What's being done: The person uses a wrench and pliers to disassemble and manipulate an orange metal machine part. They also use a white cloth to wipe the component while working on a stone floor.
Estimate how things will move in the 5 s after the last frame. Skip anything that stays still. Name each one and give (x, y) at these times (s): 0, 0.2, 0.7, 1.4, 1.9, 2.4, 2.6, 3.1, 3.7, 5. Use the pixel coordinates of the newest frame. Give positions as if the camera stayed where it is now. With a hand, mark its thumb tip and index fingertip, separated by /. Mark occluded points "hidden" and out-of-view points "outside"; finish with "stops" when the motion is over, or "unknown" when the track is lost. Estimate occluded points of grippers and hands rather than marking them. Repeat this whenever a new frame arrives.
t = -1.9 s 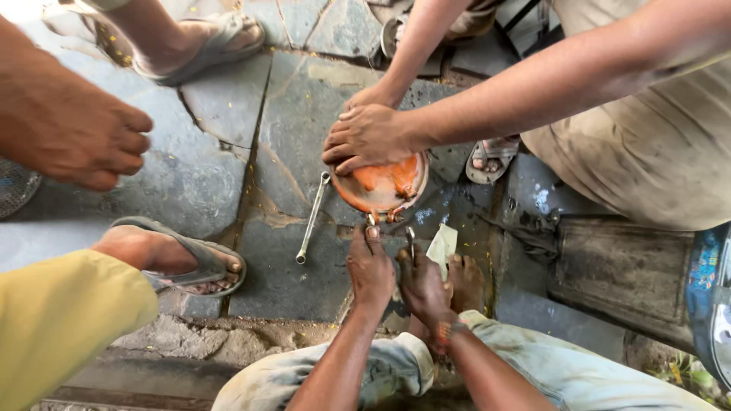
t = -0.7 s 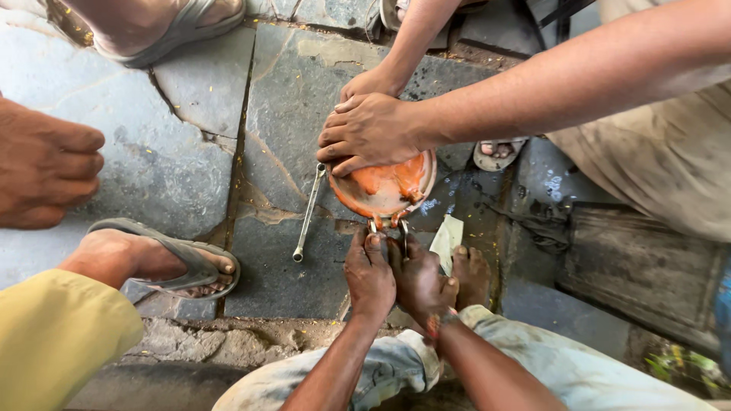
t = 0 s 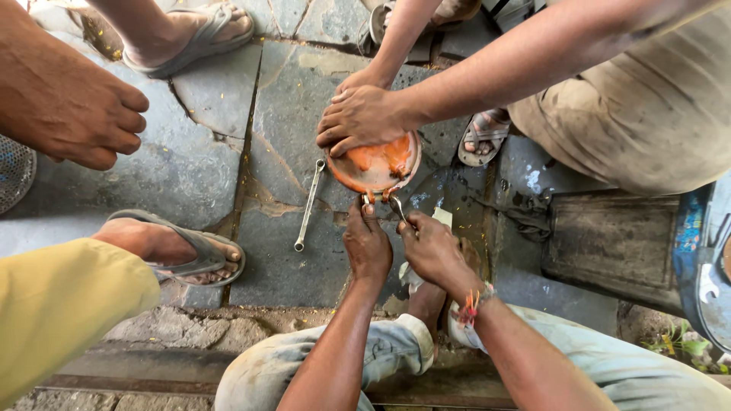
short silver open-ended wrench: (367, 205) (366, 208) (368, 205) (389, 213) (363, 216) (387, 242) (378, 234) (355, 215) (360, 205) (363, 207)
long steel open-ended wrench: (402, 216) (406, 218) (400, 212) (412, 236) (410, 213) (429, 238) (433, 223) (415, 229) (401, 212) (396, 210)
left hand: (367, 204)/(362, 193) (367, 204)/(362, 193) (368, 202)/(362, 194) (414, 233)/(418, 236) (361, 221)/(374, 227) (384, 241)/(361, 223) (403, 254)/(407, 238) (359, 227)/(348, 198) (360, 203)/(354, 189) (364, 212)/(354, 191)
right hand: (348, 136)/(332, 141) (346, 137)/(333, 143) (352, 133)/(338, 142) (361, 167)/(355, 162) (404, 229)/(401, 221) (411, 258)/(410, 257) (422, 237)/(426, 251) (411, 241)/(404, 232) (400, 224)/(399, 204) (394, 217)/(389, 220)

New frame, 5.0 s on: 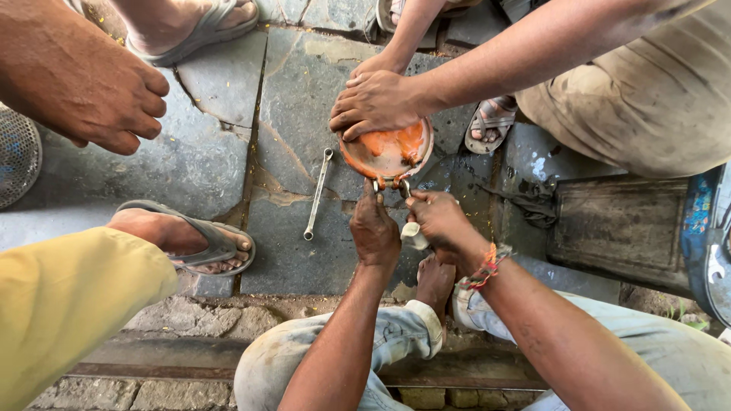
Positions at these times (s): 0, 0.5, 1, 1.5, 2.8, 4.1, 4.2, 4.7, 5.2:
long steel open-ended wrench: (408, 195) (408, 196) (413, 201) (406, 211) (415, 207) (410, 201) (411, 204) (412, 201) (409, 216)
left hand: (377, 196)/(367, 177) (380, 195)/(369, 177) (377, 202)/(381, 213) (372, 204)/(380, 229) (373, 192)/(368, 177) (373, 198)/(383, 221) (374, 197)/(384, 222) (377, 191)/(385, 217) (374, 204)/(384, 230)
right hand: (406, 202)/(401, 205) (408, 203)/(403, 200) (405, 221)/(408, 224) (402, 233)/(406, 235) (413, 219)/(410, 205) (406, 216)/(401, 219) (403, 213)/(401, 218) (398, 219)/(405, 234) (398, 221)/(401, 237)

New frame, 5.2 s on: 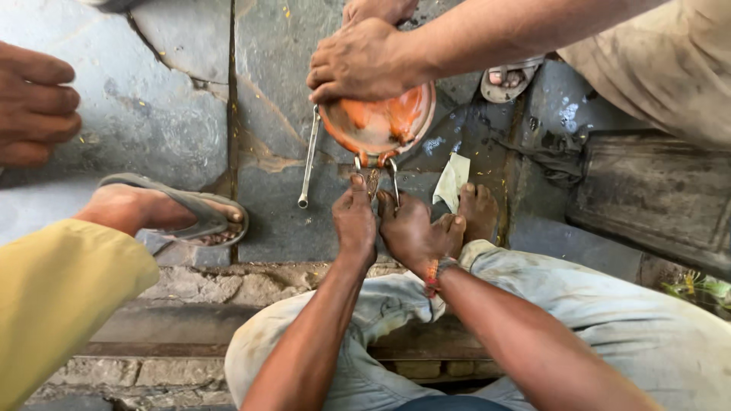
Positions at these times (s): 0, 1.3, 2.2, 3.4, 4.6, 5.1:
short silver open-ended wrench: (358, 170) (351, 154) (353, 155) (356, 164) (338, 149) (317, 163)
long steel open-ended wrench: (395, 186) (404, 178) (404, 163) (391, 173) (381, 158) (462, 137)
left hand: (356, 176)/(369, 202) (353, 159)/(344, 139) (353, 161)/(345, 140) (350, 169)/(359, 194) (344, 161)/(341, 178) (330, 174)/(330, 185)
right hand: (383, 192)/(388, 208) (402, 187)/(407, 185) (408, 177)/(404, 177) (373, 200)/(384, 208) (383, 175)/(389, 178) (448, 173)/(441, 167)

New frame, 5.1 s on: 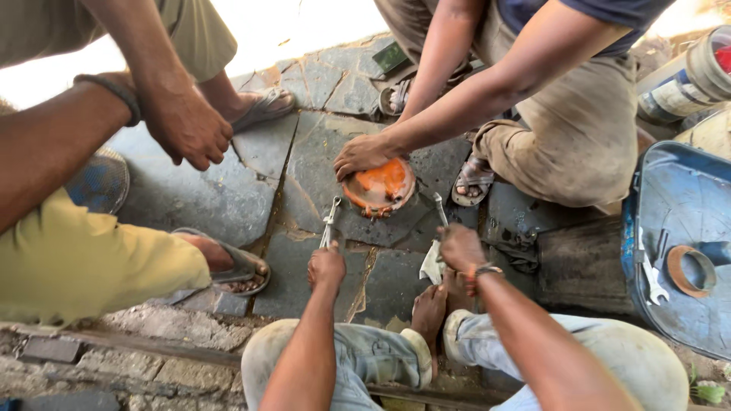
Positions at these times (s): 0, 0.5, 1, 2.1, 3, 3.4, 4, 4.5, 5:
short silver open-ended wrench: (328, 232) (323, 229) (316, 232) (324, 219) (325, 206) (319, 205) (357, 206) (385, 217) (388, 214)
long steel open-ended wrench: (442, 213) (421, 221) (422, 244) (429, 249) (426, 234) (438, 230) (428, 233) (423, 226) (413, 220)
left hand: (338, 240)/(337, 251) (337, 237)/(351, 249) (325, 231)/(329, 241) (333, 217)/(339, 225) (338, 208)/(341, 214) (336, 199)/(336, 200) (376, 209)/(376, 210) (383, 221)/(394, 225) (384, 215)/(396, 224)
right hand: (433, 242)/(428, 238) (454, 238)/(451, 235) (436, 257)/(431, 246) (440, 258)/(442, 252) (438, 243)/(436, 238) (450, 238)/(450, 234) (434, 248)/(434, 251) (425, 242)/(423, 232) (414, 234)/(412, 227)

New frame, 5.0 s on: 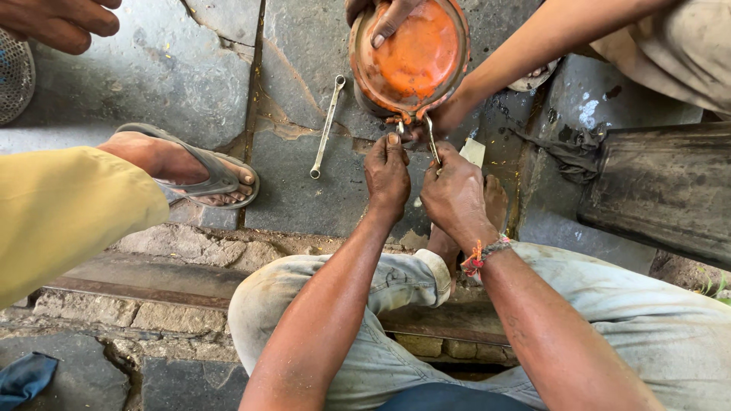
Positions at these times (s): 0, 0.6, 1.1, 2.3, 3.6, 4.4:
left hand: (395, 133)/(409, 146) (399, 140)/(399, 135) (399, 136)/(400, 137) (392, 135)/(397, 151) (390, 141)/(395, 173) (393, 146)/(406, 174)
right hand: (433, 162)/(431, 152) (436, 164)/(432, 155) (437, 159)/(432, 156) (437, 154)/(434, 143) (419, 157)/(419, 155) (418, 160)/(424, 156)

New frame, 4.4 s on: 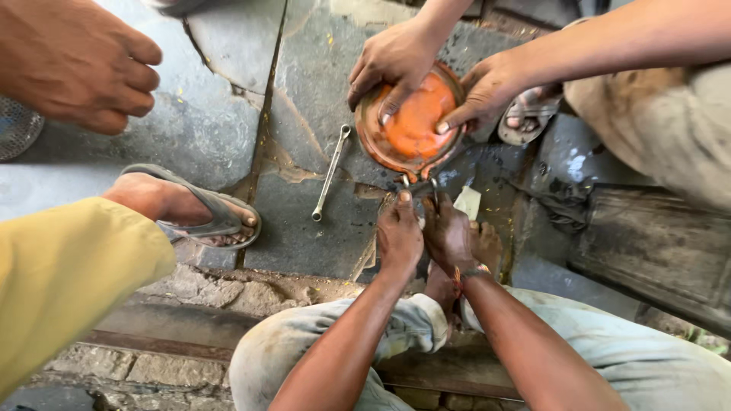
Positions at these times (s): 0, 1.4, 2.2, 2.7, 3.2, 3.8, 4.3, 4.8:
short silver open-ended wrench: (405, 185) (393, 178) (391, 179) (389, 182) (390, 187) (387, 200) (380, 185) (384, 182)
long steel open-ended wrench: (435, 195) (424, 188) (425, 190) (416, 193) (415, 196) (410, 204) (418, 191) (425, 184)
left hand: (404, 194)/(414, 221) (392, 183)/(400, 200) (391, 182)/(399, 198) (391, 183)/(401, 199) (390, 187)/(400, 209) (386, 196)/(395, 200) (380, 180)/(383, 174) (386, 181)/(389, 176)
right hand: (425, 205)/(431, 199) (425, 202)/(419, 183) (435, 199)/(420, 186) (418, 206)/(418, 188) (416, 208)/(415, 201) (401, 207)/(402, 207) (422, 215)/(420, 185) (434, 193)/(422, 194)

